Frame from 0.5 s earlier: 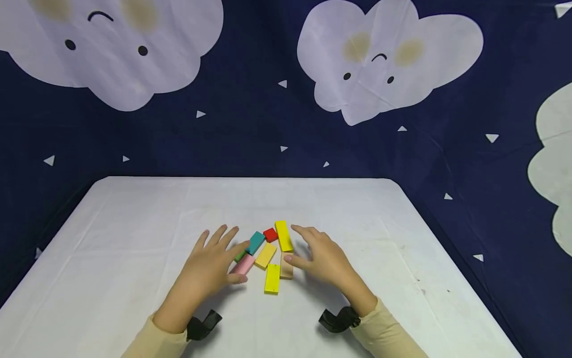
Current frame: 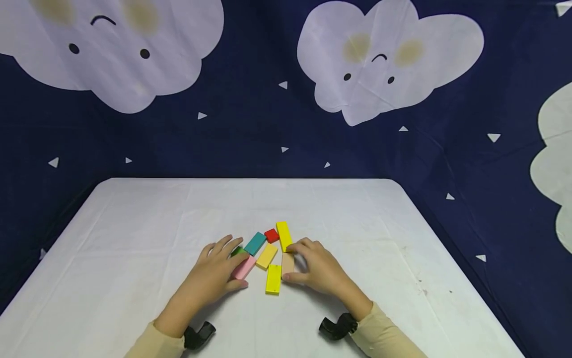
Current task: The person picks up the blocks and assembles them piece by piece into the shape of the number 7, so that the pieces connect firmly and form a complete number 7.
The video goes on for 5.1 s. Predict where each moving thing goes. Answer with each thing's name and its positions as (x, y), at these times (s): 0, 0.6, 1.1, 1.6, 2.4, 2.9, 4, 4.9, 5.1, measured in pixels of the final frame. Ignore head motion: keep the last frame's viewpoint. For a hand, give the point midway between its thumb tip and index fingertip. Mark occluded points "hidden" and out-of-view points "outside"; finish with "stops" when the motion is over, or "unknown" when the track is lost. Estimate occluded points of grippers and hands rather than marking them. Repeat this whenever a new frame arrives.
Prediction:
pink rectangular block: (245, 267) (241, 274) (239, 279) (239, 279) (239, 278) (238, 278) stops
natural wood block: (288, 266) (288, 266) (289, 267) (290, 268) (298, 271) (299, 278) (294, 286) stops
left hand: (249, 271) (247, 280) (243, 284) (244, 281) (244, 281) (243, 282) stops
right hand: (285, 265) (284, 268) (286, 269) (289, 270) (298, 274) (299, 281) (293, 291) stops

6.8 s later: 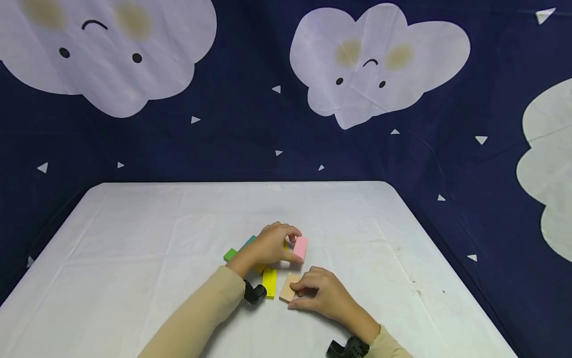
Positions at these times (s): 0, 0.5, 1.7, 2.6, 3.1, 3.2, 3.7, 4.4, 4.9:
pink rectangular block: (300, 249) (299, 255) (296, 262) stops
left hand: (302, 250) (301, 258) (298, 262) (300, 262) (298, 262) (296, 263) (291, 274) (287, 291) (288, 291)
right hand: (290, 300) (290, 301) (290, 302) (291, 301) (291, 301) (291, 301) (291, 301) (292, 297) (302, 283)

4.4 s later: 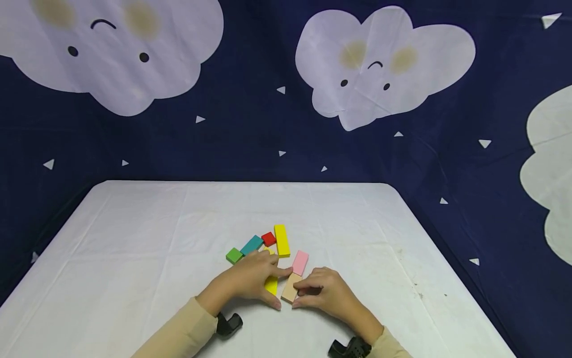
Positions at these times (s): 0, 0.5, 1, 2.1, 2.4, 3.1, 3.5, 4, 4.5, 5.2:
right hand: (295, 297) (305, 284) (315, 258) (313, 239) (310, 233) (293, 228) (276, 241) (269, 253) (266, 254) (268, 248)

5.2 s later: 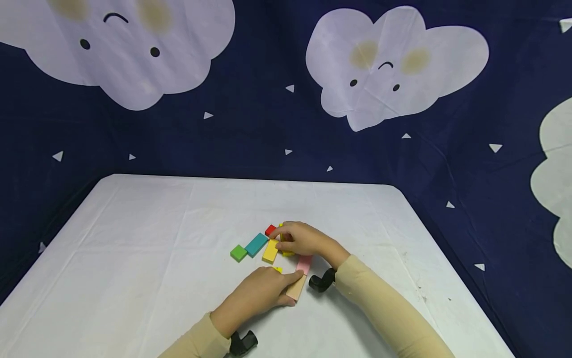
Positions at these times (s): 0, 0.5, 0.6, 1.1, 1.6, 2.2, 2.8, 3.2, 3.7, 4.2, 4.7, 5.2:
pale yellow block: (271, 251) (270, 249) (270, 249) (270, 247) (273, 242) (274, 242) (286, 230) (310, 228) (314, 237) (313, 240) stops
right hand: (272, 246) (273, 245) (274, 244) (273, 248) (275, 240) (274, 245) (287, 232) (310, 230) (314, 239) (313, 243) (312, 245) (311, 241)

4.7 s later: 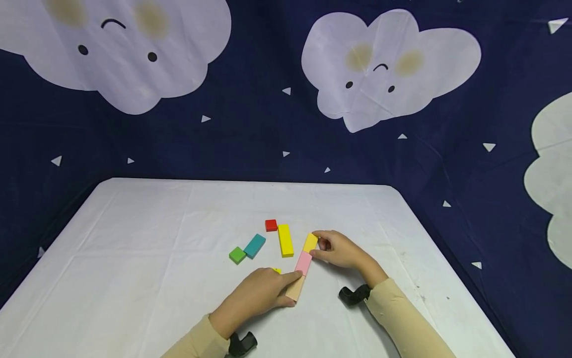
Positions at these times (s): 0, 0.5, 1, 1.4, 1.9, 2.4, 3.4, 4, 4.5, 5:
long bright yellow block: (285, 241) (285, 241) (285, 241) (285, 240) (289, 230) (310, 220) (318, 222) stops
right hand: (311, 246) (309, 241) (292, 237) (286, 243) (291, 231) (312, 220) (320, 223) (320, 224) (319, 223) (316, 219)

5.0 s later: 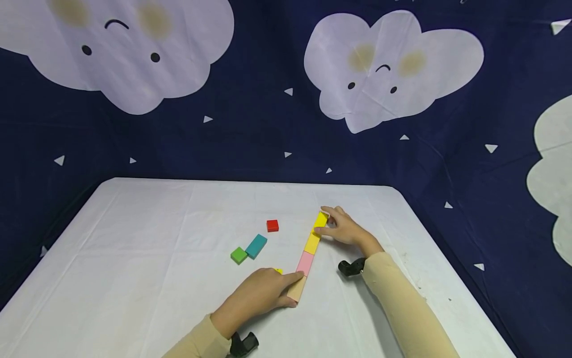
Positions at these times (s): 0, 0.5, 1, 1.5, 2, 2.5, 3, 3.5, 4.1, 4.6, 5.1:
small red square block: (273, 226) (273, 226) (273, 226) (272, 226) (275, 225) (297, 211) (315, 207) (324, 206) stops
right hand: (318, 220) (295, 219) (283, 222) (276, 226) (277, 226) (300, 213) (315, 207) (325, 205) (327, 208) (328, 210) (321, 205)

